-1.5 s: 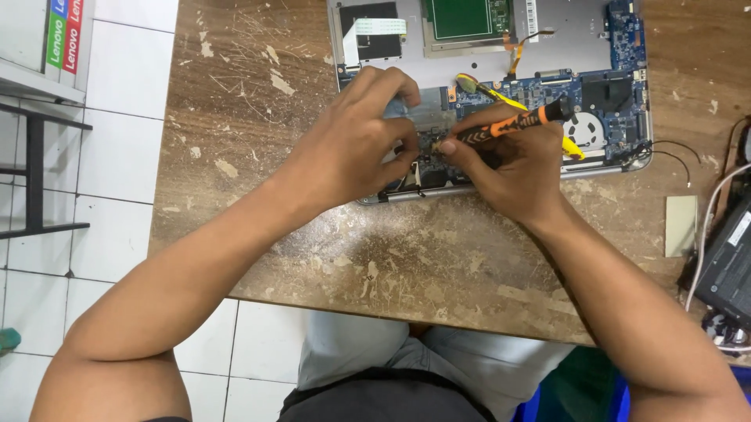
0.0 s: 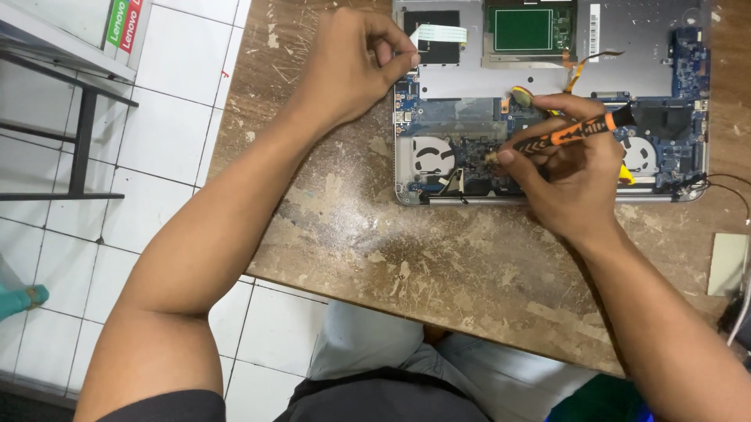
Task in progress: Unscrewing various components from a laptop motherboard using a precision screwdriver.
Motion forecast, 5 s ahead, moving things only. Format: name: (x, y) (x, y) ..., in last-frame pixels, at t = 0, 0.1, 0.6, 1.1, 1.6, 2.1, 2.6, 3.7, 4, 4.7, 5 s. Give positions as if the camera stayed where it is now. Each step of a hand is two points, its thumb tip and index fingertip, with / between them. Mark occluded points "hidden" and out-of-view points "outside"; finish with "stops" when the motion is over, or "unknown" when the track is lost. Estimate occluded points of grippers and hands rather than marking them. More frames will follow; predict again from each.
orange and black precision screwdriver: (563, 136) (563, 136) (561, 136) (558, 133) (562, 123) (572, 145) (626, 114) (588, 135) (583, 133) (577, 132) (575, 129)
open silver laptop chassis with blue motherboard: (552, 91) (552, 91) (552, 91) (552, 91) (560, 93) (555, 94) (536, 100) (500, 28) (497, 31) (487, 39) (487, 39)
left hand: (415, 60)/(415, 61) (413, 61)/(415, 62) (421, 60)/(418, 64) (424, 88)/(411, 99) (448, 119)/(441, 97) (396, 222)/(475, 137) (432, 233)/(487, 168) (504, 191)/(494, 125) (466, 184)/(487, 146) (500, 183)/(498, 151) (498, 176)/(496, 153)
right hand: (503, 149)/(534, 109) (502, 148)/(533, 109) (502, 149)/(536, 107) (498, 154)/(530, 103) (505, 146)/(531, 103) (499, 163)/(536, 116) (558, 112)/(597, 80) (526, 140)/(558, 107) (519, 140)/(555, 100) (519, 153)/(565, 108) (515, 147)/(560, 111)

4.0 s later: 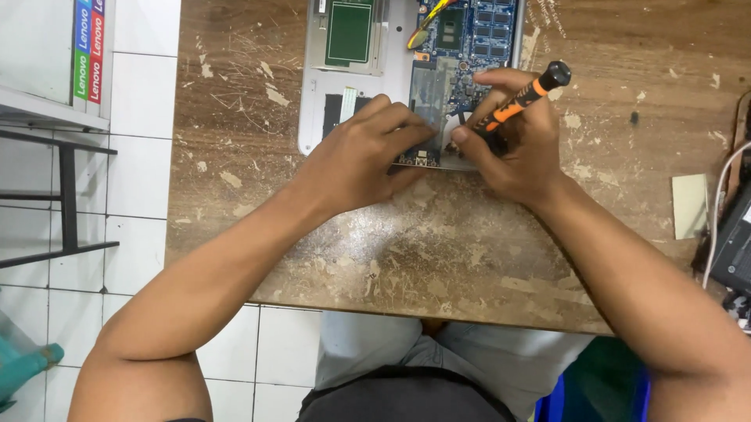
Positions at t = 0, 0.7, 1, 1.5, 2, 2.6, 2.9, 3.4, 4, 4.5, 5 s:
orange and black precision screwdriver: (512, 108) (503, 108) (502, 105) (496, 102) (489, 100) (517, 91) (525, 91) (528, 94) (522, 106) (473, 134) (442, 121)
left hand: (419, 176)/(429, 136) (442, 170)/(433, 140) (438, 164)/(432, 142) (423, 149)/(436, 152) (435, 159)/(424, 155) (428, 148)/(434, 131) (430, 147)/(436, 133) (428, 142)/(434, 127) (426, 149)/(435, 115) (380, 135)/(401, 90) (379, 154)/(399, 87)
right hand: (455, 125)/(478, 81) (455, 137)/(487, 87) (452, 133)/(484, 91) (449, 139)/(487, 99) (448, 137)/(479, 103) (465, 111)/(507, 89) (474, 105)/(516, 86) (477, 103)/(524, 90) (470, 115)/(515, 93) (427, 148)/(440, 129) (427, 128)/(476, 58)

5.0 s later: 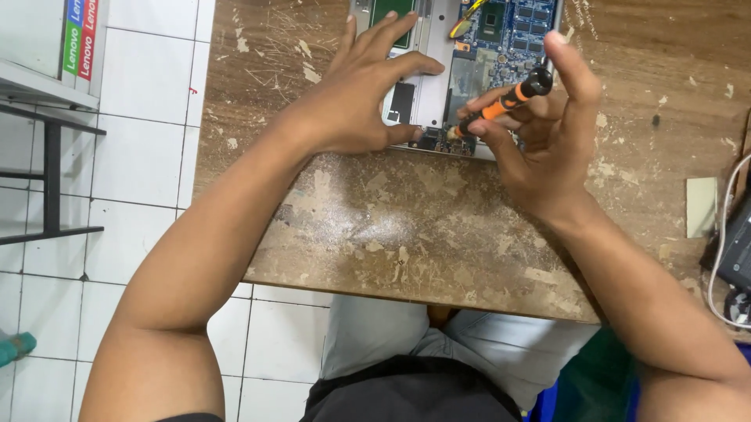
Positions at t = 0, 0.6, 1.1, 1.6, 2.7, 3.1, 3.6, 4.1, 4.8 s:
orange and black precision screwdriver: (499, 107) (487, 111) (479, 123) (467, 126) (461, 126) (470, 125) (479, 115) (470, 123) (468, 113)
left hand: (416, 141)/(441, 75) (416, 141)/(441, 78) (416, 141)/(443, 79) (416, 140)/(441, 80) (439, 150)/(450, 69) (426, 148)/(448, 71) (427, 147)/(450, 72) (430, 146)/(450, 70) (437, 138)/(450, 73)
right hand: (475, 115)/(552, 44) (462, 126)/(503, 85) (445, 148)/(504, 101) (435, 151)/(485, 103) (439, 144)/(476, 98) (450, 144)/(487, 95) (457, 138)/(513, 84) (456, 143)/(492, 99) (466, 134)/(491, 81)

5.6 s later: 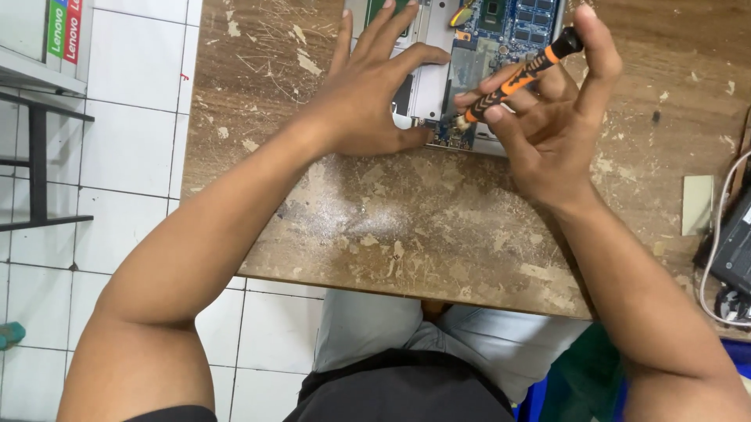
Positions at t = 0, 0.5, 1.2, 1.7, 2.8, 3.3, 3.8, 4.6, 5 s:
orange and black precision screwdriver: (516, 80) (488, 101) (485, 106) (482, 114) (482, 130) (487, 120) (484, 109) (492, 119) (528, 81)
left hand: (428, 139)/(448, 63) (427, 118)/(458, 41) (526, 99)/(466, 104) (511, 116)/(488, 107) (520, 160)/(519, 137) (502, 126)/(510, 115) (511, 111)/(488, 99) (516, 136)/(487, 118) (458, 76)/(474, 66)
right hand: (489, 100)/(587, 16) (468, 124)/(529, 65) (469, 128)/(470, 115) (456, 114)/(473, 118) (454, 124)/(461, 130) (442, 129)/(462, 120) (474, 118)/(468, 123) (459, 121)/(473, 120) (496, 86)/(518, 78)

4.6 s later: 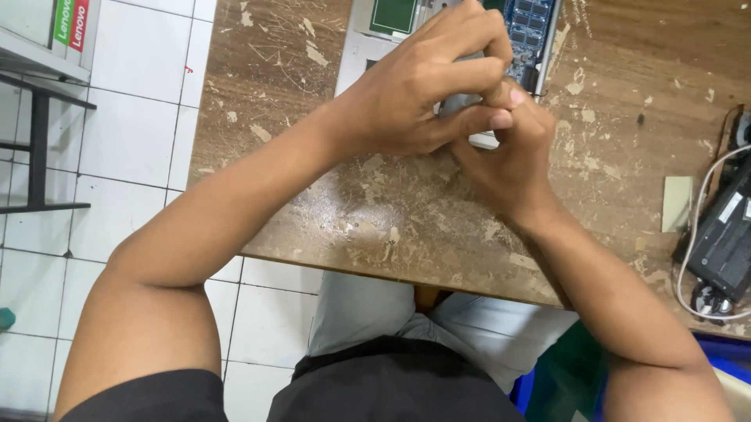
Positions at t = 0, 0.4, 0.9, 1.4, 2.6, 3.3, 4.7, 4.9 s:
orange and black precision screwdriver: (489, 110) (524, 79) (538, 91) (534, 94) (536, 93) (509, 101) (483, 94) (485, 92)
left hand: (510, 120)/(485, 106) (460, 70)/(475, 61) (398, 137)/(405, 113) (404, 150)/(401, 109) (412, 150)/(395, 103) (409, 146)/(404, 88) (495, 101)/(490, 84) (487, 96)/(493, 77)
right hand: (459, 114)/(472, 114) (494, 83)/(515, 76) (502, 95)/(524, 90) (496, 98)/(519, 91) (500, 94)/(523, 90) (473, 117)/(494, 89) (437, 118)/(469, 115) (440, 110)/(465, 109)

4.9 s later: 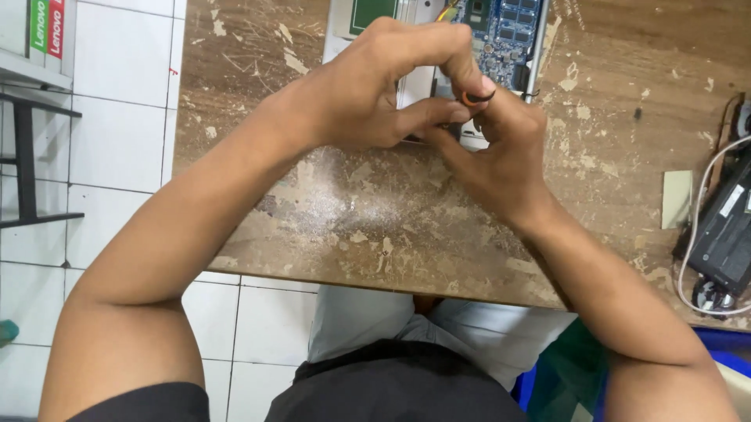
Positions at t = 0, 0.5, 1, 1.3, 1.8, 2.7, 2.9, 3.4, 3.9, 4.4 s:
orange and black precision screwdriver: (469, 102) (469, 123) (499, 91) (539, 86) (539, 105) (538, 101) (538, 100) (538, 96) (542, 92) (554, 86)
left hand: (471, 109)/(476, 91) (478, 139)/(473, 126) (476, 104)/(509, 41) (464, 160)/(484, 116) (465, 149)/(473, 128) (461, 141)/(464, 132) (458, 140)/(466, 128) (461, 126)/(465, 119) (461, 111)/(460, 113) (456, 123)/(457, 129)
right hand: (425, 119)/(451, 119) (424, 134)/(453, 136) (459, 107)/(474, 95) (502, 98)/(509, 91) (500, 116)/(515, 95) (501, 108)/(512, 95) (502, 108)/(512, 96) (504, 101)/(511, 94) (513, 93)/(517, 88) (530, 82)/(535, 78)

